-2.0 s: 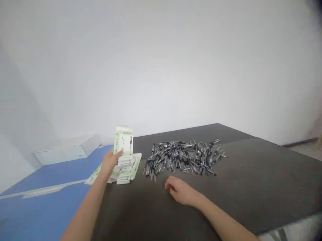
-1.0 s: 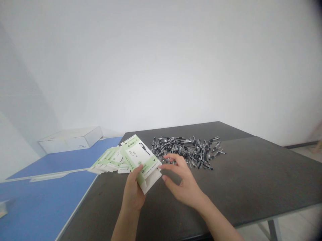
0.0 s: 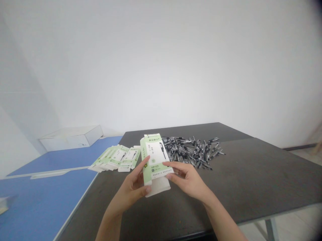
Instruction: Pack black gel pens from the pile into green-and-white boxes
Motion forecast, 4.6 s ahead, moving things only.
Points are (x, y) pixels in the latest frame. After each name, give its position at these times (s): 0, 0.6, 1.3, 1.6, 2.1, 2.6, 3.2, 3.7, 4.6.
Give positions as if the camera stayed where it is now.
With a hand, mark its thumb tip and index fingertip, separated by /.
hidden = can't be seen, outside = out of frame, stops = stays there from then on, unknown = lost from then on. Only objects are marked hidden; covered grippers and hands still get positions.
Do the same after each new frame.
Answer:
green-and-white pen box: (155, 161) (160, 155) (145, 166) (144, 170) (142, 174) (140, 175) (138, 177) (135, 175) (137, 179)
left hand: (151, 186)/(150, 158) (156, 179)/(147, 155) (138, 158)/(154, 157) (138, 162)/(151, 161) (137, 167)/(149, 163) (130, 170)/(147, 163) (125, 173)/(144, 162) (123, 178)/(143, 163) (125, 182)/(145, 166)
right hand: (166, 176)/(162, 166) (163, 177)/(158, 167) (155, 189)/(149, 172) (154, 196)/(149, 177) (155, 192)/(145, 176) (163, 192)/(157, 186) (159, 201)/(153, 195) (156, 195)/(157, 198) (164, 199)/(155, 196)

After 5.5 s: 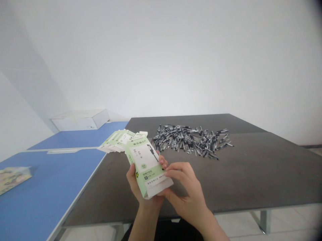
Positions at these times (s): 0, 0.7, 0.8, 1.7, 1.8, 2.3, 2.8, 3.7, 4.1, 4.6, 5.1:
green-and-white pen box: (147, 166) (149, 166) (147, 165) (153, 162) (151, 161) (162, 171) (166, 172) (163, 170) (165, 176) (159, 172) (150, 177)
left hand: (134, 162)/(155, 154) (138, 162)/(158, 155) (135, 163)/(157, 154) (155, 176)/(160, 157) (156, 174)/(158, 158) (154, 183)/(157, 163) (159, 186)/(159, 164) (157, 166)/(157, 152) (159, 174)/(158, 161) (162, 180)/(150, 155) (157, 173)/(142, 156)
right hand: (161, 188)/(164, 181) (162, 190)/(158, 185) (162, 189)/(157, 183) (170, 192)/(162, 169) (177, 183)/(166, 172) (174, 159)/(169, 157) (175, 155)/(171, 154) (164, 173)/(166, 163) (165, 172)/(166, 164) (159, 170)/(159, 158) (161, 181)/(155, 157)

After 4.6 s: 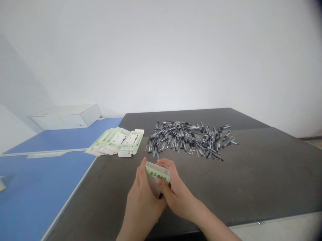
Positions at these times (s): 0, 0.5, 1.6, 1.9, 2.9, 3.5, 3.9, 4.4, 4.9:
green-and-white pen box: (157, 183) (146, 194) (102, 185) (102, 185) (99, 182) (103, 177) stops
gel pen barrel with black grip: hidden hidden hidden hidden (157, 140) (154, 174) (139, 166) (140, 168) (141, 168)
left hand: (160, 187)/(146, 159) (155, 182)/(137, 160) (127, 175)/(124, 160) (124, 169)/(125, 161) (122, 171)/(122, 162) (154, 155)/(161, 161) (144, 153)/(143, 161) (145, 154)/(144, 163) (146, 156)/(146, 164)
right hand: (157, 178)/(157, 164) (159, 193)/(151, 166) (171, 160)/(166, 162) (159, 156)/(161, 160) (159, 143)/(158, 146) (157, 186)/(154, 187) (163, 160)/(161, 162) (158, 161)/(157, 159) (161, 157)/(165, 158)

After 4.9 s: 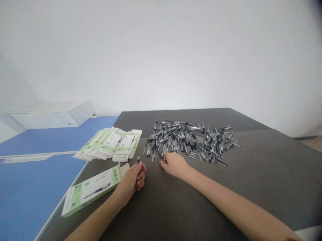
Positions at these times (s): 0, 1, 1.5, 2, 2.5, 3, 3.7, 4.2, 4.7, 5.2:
gel pen barrel with black grip: (139, 175) (148, 183) (147, 185) (147, 188) (148, 191) (146, 193) (144, 192) (146, 188) (148, 190) (149, 191)
thin black ink refill: (164, 153) (173, 152) (166, 159) (157, 167) (154, 175) (152, 173) (152, 173) (153, 171) (157, 176) hidden
small silver pen tip cone: hidden hidden hidden hidden hidden hidden (170, 150) (167, 145) (162, 169) (159, 173)
left hand: (145, 162)/(144, 170) (156, 178)/(158, 185) (157, 181)/(158, 189) (156, 182)/(158, 188) (153, 178)/(156, 189) (153, 174)/(153, 186) (153, 174)/(155, 184) (154, 174)/(156, 182) (158, 180)/(160, 186) (159, 180)/(162, 186)
right hand: (161, 162)/(164, 162) (167, 156)/(166, 160) (162, 163)/(160, 167) (156, 173)/(151, 168) (168, 156)/(165, 158) (182, 152)/(175, 149) (171, 151)/(169, 154) (170, 147)/(164, 147) (161, 166)/(161, 167) (159, 170)/(159, 174)

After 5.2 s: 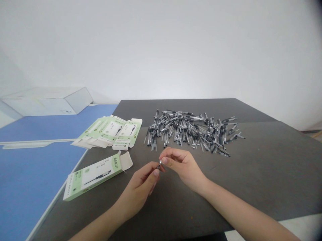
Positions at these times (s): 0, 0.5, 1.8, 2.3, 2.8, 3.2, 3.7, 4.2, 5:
gel pen barrel with black grip: (149, 179) (150, 179) (155, 184) (158, 182) (155, 181) (154, 176) (153, 176) (148, 173) (146, 172)
small silver pen tip cone: (160, 162) (161, 167) (165, 166) (167, 164) (168, 164) (167, 162) (165, 161) (158, 153) (155, 151)
left hand: (160, 169)/(162, 175) (162, 172)/(160, 185) (160, 169)/(166, 180) (158, 166)/(166, 178) (160, 168)/(167, 181) (162, 171)/(162, 180) (163, 170)/(159, 184) (156, 165)/(158, 170) (154, 162)/(156, 166)
right hand: (160, 159)/(160, 163) (159, 165)/(159, 169) (161, 166)/(162, 170) (163, 166)/(165, 169) (165, 165)/(166, 167) (165, 161)/(168, 164) (163, 162)/(164, 162) (177, 134)/(171, 135) (171, 134)/(170, 136)

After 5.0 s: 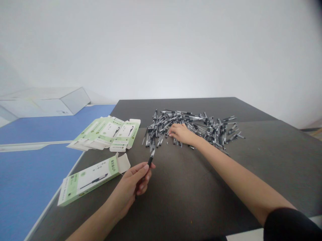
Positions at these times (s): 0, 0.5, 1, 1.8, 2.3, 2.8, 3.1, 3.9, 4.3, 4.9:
green-and-white pen box: (90, 179) (90, 179) (90, 179) (90, 179) (90, 179) (90, 179) (97, 175) (117, 180) (122, 184) (120, 189)
gel pen barrel with black grip: (144, 175) (150, 178) (153, 178) (154, 179) (154, 180) (171, 165) (164, 157) (157, 159) (142, 162) (140, 162)
small silver pen tip cone: (153, 153) (164, 161) (167, 164) hidden hidden hidden hidden hidden hidden hidden
clear pen cap with black clip: (169, 134) (177, 153) (172, 160) (172, 168) (173, 172) (193, 158) (183, 152) (178, 153) (151, 157) (144, 158)
left hand: (152, 165)/(155, 168) (159, 170)/(162, 175) (161, 173)/(164, 177) (158, 177)/(154, 192) (158, 179)/(163, 187) (117, 170)/(110, 149) (109, 179)/(105, 161) (129, 191)/(122, 160) (136, 192)/(128, 164) (136, 195)/(128, 167)
right hand: (170, 135)/(169, 137) (174, 154)/(175, 152) (169, 163)/(171, 160) (167, 173)/(167, 171) (168, 176)/(169, 176) (187, 161)/(186, 160) (178, 155)/(177, 154) (174, 155)/(170, 157) (149, 161)/(149, 160) (142, 159)/(145, 161)

